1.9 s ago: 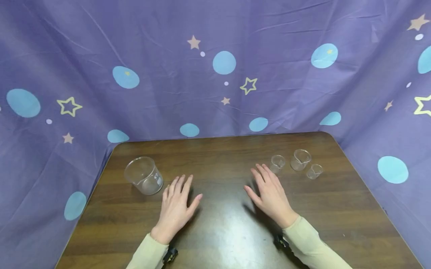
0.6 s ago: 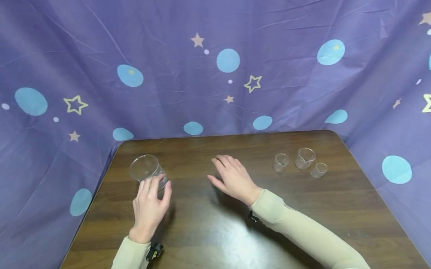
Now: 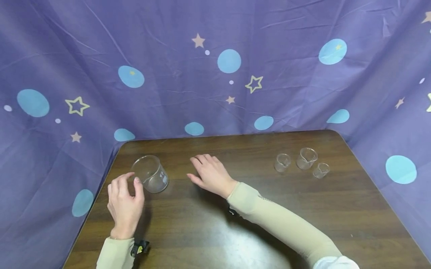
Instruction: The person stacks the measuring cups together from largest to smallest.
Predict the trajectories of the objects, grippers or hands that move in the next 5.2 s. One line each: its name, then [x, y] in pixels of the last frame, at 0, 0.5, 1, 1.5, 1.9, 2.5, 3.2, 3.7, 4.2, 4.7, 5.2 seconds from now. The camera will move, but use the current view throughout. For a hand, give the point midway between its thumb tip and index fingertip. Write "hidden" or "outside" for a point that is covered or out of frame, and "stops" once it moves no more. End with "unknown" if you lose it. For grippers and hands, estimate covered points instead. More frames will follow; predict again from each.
large glass beaker: [150, 175] [150, 175] [150, 175] [150, 175] [152, 174] [165, 175] [185, 177] [203, 180] [219, 182] [230, 183] [237, 186]
left hand: [129, 177] [118, 174] [122, 170] [127, 169] [129, 169] [142, 169] [164, 171] [183, 174] [200, 175] [212, 176] [219, 179]
right hand: [185, 166] [168, 168] [154, 169] [150, 171] [152, 170] [165, 167] [187, 168] [205, 172] [220, 174] [232, 176] [239, 180]

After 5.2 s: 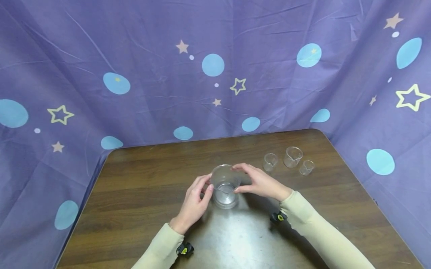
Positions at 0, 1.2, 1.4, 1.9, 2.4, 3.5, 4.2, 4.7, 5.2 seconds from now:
large glass beaker: [225, 185] [225, 194] [226, 196] [226, 199] stops
left hand: [208, 180] [207, 190] [207, 192] [207, 196] [209, 199] [219, 198] stops
right hand: [228, 180] [228, 189] [228, 192] [228, 195] [228, 197] [228, 197] [229, 196] [243, 189] [259, 179]

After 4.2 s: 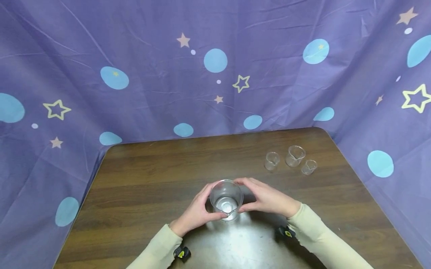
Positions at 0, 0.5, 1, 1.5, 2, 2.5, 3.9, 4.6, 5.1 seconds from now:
right hand: [231, 196] [245, 189] [261, 180] [277, 170] [285, 163] [289, 156] [291, 154] [292, 155] [292, 161]

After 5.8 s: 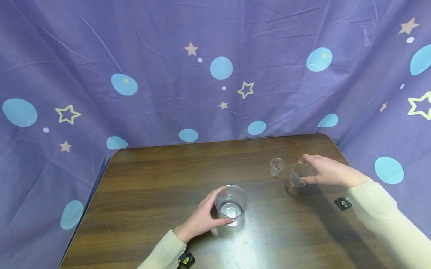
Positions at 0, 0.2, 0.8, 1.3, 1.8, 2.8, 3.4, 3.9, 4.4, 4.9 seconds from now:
medium glass beaker: [301, 174] [300, 176] [292, 179] [285, 182] [278, 185] [253, 190] [239, 194] [234, 198] [230, 202] [230, 204]
right hand: [295, 173] [294, 174] [287, 178] [280, 181] [272, 183] [246, 188] [234, 194] [229, 196] [226, 200] [225, 203]

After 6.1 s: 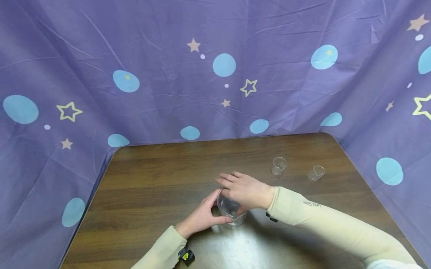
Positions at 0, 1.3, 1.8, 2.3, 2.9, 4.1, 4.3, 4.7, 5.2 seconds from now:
right hand: [225, 205] [227, 205] [228, 205] [227, 201] [238, 194] [272, 179] [275, 176] [279, 169] [280, 166]

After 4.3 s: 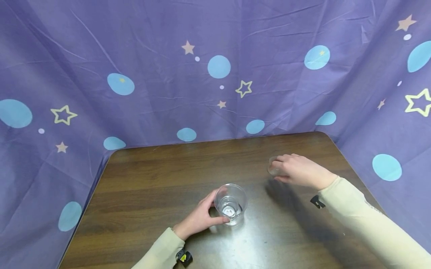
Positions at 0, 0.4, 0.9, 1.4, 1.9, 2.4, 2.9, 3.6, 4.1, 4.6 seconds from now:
small glass beaker: [273, 166] [273, 166] [273, 166] [275, 165] [275, 165] [278, 168] [280, 173] [277, 177] [270, 180] [264, 182]
right hand: [271, 176] [275, 168] [276, 165] [275, 165] [275, 166] [275, 169] [277, 173] [273, 176] [268, 178] [261, 179]

